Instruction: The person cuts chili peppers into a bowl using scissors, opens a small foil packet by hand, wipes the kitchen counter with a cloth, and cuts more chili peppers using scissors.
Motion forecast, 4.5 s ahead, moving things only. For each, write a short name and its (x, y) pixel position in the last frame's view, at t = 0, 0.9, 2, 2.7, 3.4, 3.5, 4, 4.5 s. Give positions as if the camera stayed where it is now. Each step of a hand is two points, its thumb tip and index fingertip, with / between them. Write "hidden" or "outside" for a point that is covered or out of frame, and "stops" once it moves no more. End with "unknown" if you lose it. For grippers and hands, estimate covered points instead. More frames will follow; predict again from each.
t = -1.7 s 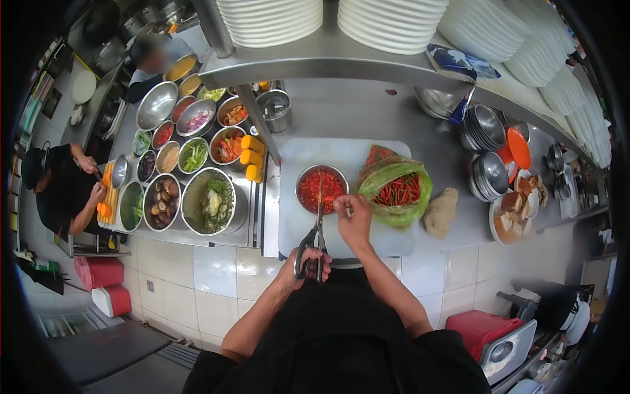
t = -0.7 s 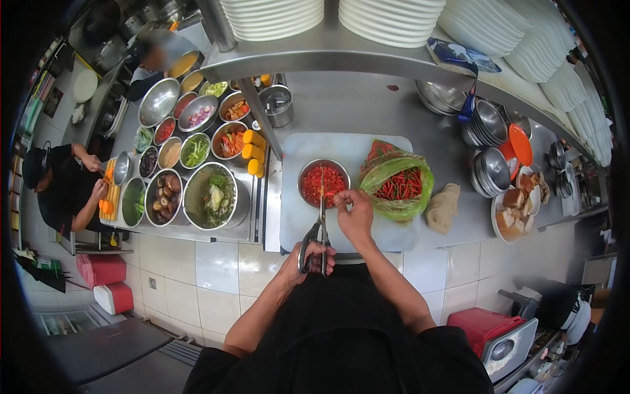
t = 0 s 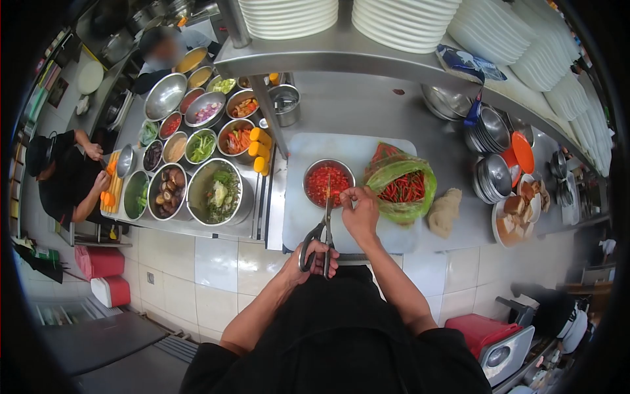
red chili pepper: (338, 194) (336, 192) (336, 190) (299, 165) hidden hidden hidden hidden
left hand: (324, 242)/(334, 253) (324, 239)/(330, 250) (326, 241)/(328, 250) (317, 245)/(323, 251) (316, 239)/(323, 247) stops
right hand: (345, 194)/(347, 195) (342, 192)/(343, 192) (343, 185)/(344, 185) (303, 170)/(307, 162) (426, 189)/(425, 179) (425, 188)/(423, 177) (420, 184)/(425, 178) (416, 190)/(420, 187)

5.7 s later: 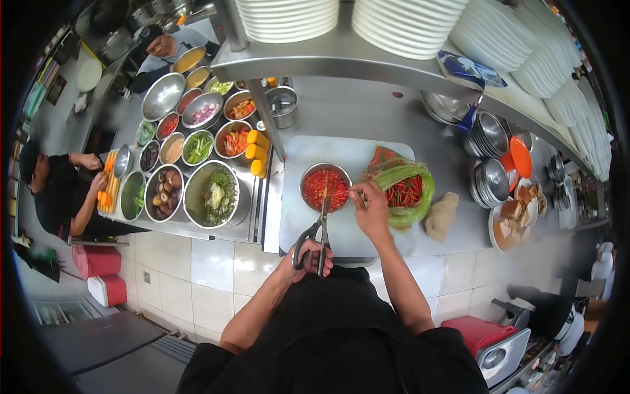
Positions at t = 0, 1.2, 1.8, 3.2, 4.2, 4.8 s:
black-handled kitchen scissors: (322, 224) (321, 230) (322, 228) (322, 233) (311, 242) (312, 238)
red chili pepper: (340, 192) (335, 195) (332, 198) (334, 199) (279, 151) hidden
left hand: (318, 241)/(328, 253) (321, 247)/(327, 256) (322, 245)/(329, 257) (326, 249)/(325, 258) (312, 257)/(311, 261) (311, 258)/(308, 261)
right hand: (353, 192)/(354, 189) (343, 195)/(343, 193) (339, 197)/(340, 196) (339, 198)/(339, 196) (278, 153)/(279, 147) (304, 137)/(299, 134)

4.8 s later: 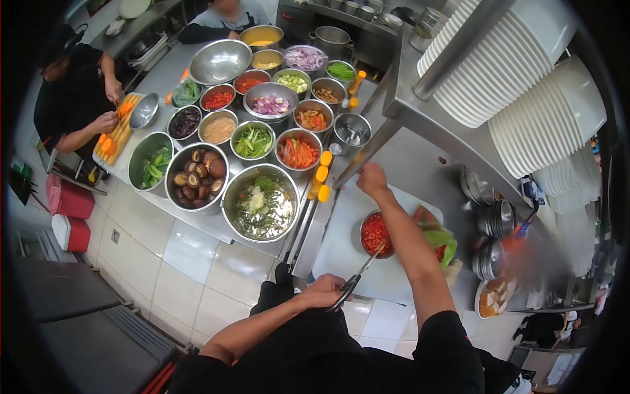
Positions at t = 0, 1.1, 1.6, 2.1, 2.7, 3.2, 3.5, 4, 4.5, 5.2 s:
black-handled kitchen scissors: (356, 277) (348, 270) (352, 258) (354, 261) (347, 256) (357, 265) (355, 267) (367, 275) (376, 258) hidden
left hand: (352, 295)/(345, 296) (345, 290)/(340, 290) (353, 278)/(346, 279) (355, 278)/(348, 279) (343, 273)/(337, 275) (358, 285)/(350, 283) (357, 283)/(349, 283) (363, 293)/(355, 291) (375, 270)/(367, 267) (482, 350)/(480, 344)
right hand: (363, 174)/(359, 168) (392, 291)/(392, 295) (358, 341)/(354, 346) (443, 252)/(445, 243) (441, 249)/(443, 246) (441, 270)/(441, 269) (438, 270)/(439, 268) (439, 268)/(441, 264) (428, 303)/(431, 302) (418, 358)/(408, 360)

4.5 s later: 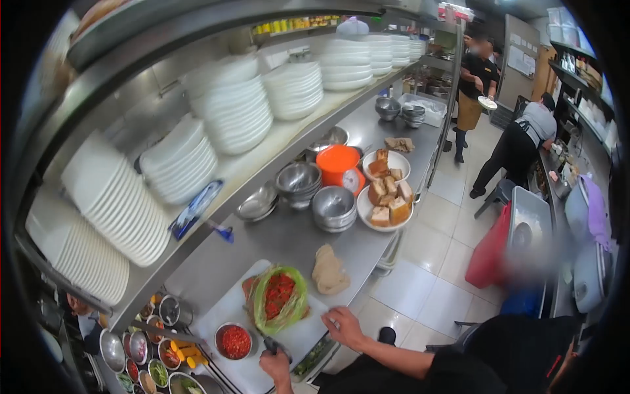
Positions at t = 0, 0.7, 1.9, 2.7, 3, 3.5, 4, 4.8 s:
left hand: (278, 347)/(274, 351) (429, 250)/(421, 248) (502, 114)/(499, 120) (445, 162)/(440, 175) (442, 155)/(438, 165) (438, 141)/(433, 151) (434, 156)/(431, 165) (450, 181)/(452, 193)
right hand: (325, 318)/(326, 314) (431, 300)/(433, 306) (467, 216)/(467, 221) (443, 153)/(446, 155) (435, 58)/(433, 59) (409, 23)/(407, 27) (417, 35)/(420, 34) (402, 37)/(400, 38)

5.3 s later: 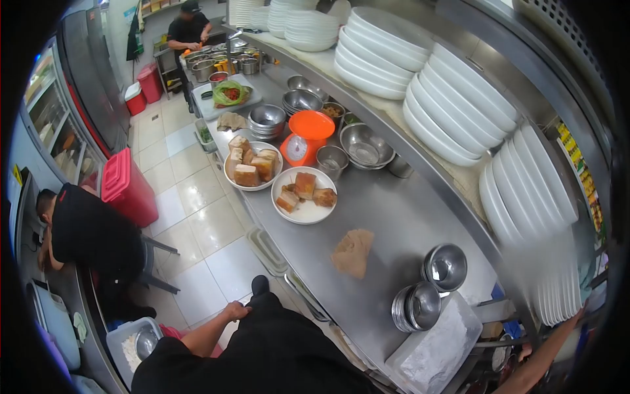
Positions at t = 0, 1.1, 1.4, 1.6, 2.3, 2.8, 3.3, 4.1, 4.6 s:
blue and silver foil packet: (247, 30) (247, 30) (247, 30) (247, 30) (247, 30) (247, 30) (247, 30) (245, 30) (217, 49)
left hand: (252, 306)/(243, 311) (240, 309)/(237, 315) (239, 310)/(236, 315) (238, 306)/(236, 311) (200, 287)/(199, 287) (188, 223)/(190, 228) (185, 156)/(184, 160) (212, 66)/(214, 68) (211, 52)/(213, 55)
right hand: (577, 310)/(575, 308) (567, 311)/(563, 308) (565, 313)/(560, 310) (563, 316)/(559, 313) (215, 235)/(220, 234) (198, 173)/(201, 171) (222, 69)/(225, 66) (249, 31)/(249, 29) (217, 50)/(219, 46)

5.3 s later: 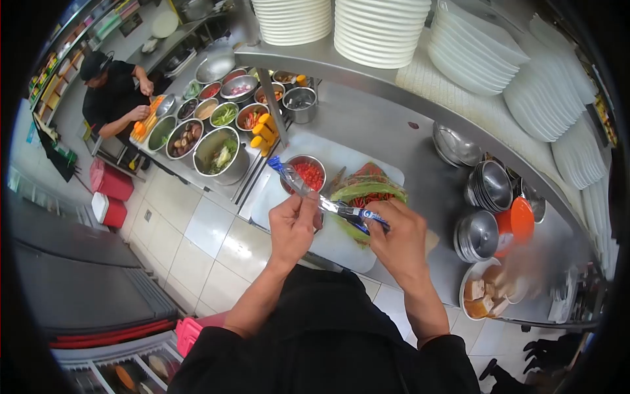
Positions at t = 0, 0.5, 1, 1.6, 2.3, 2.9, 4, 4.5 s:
blue and silver foil packet: (349, 212) (352, 236) (334, 217) (272, 188) (259, 183) (256, 186) (262, 203) (261, 207)
left hand: (314, 192)/(321, 208) (342, 245)/(343, 236) (323, 220)/(318, 222) (267, 188)/(267, 184) (256, 184)/(255, 179) (250, 188)/(254, 178) (260, 196)/(267, 184) (259, 200)/(263, 191)
right hand: (371, 217)/(370, 207) (365, 233)/(367, 227) (333, 222)/(344, 201) (271, 191)/(278, 178) (259, 189)/(265, 176) (265, 186)/(271, 181) (263, 197)/(273, 193) (258, 201)/(268, 199)

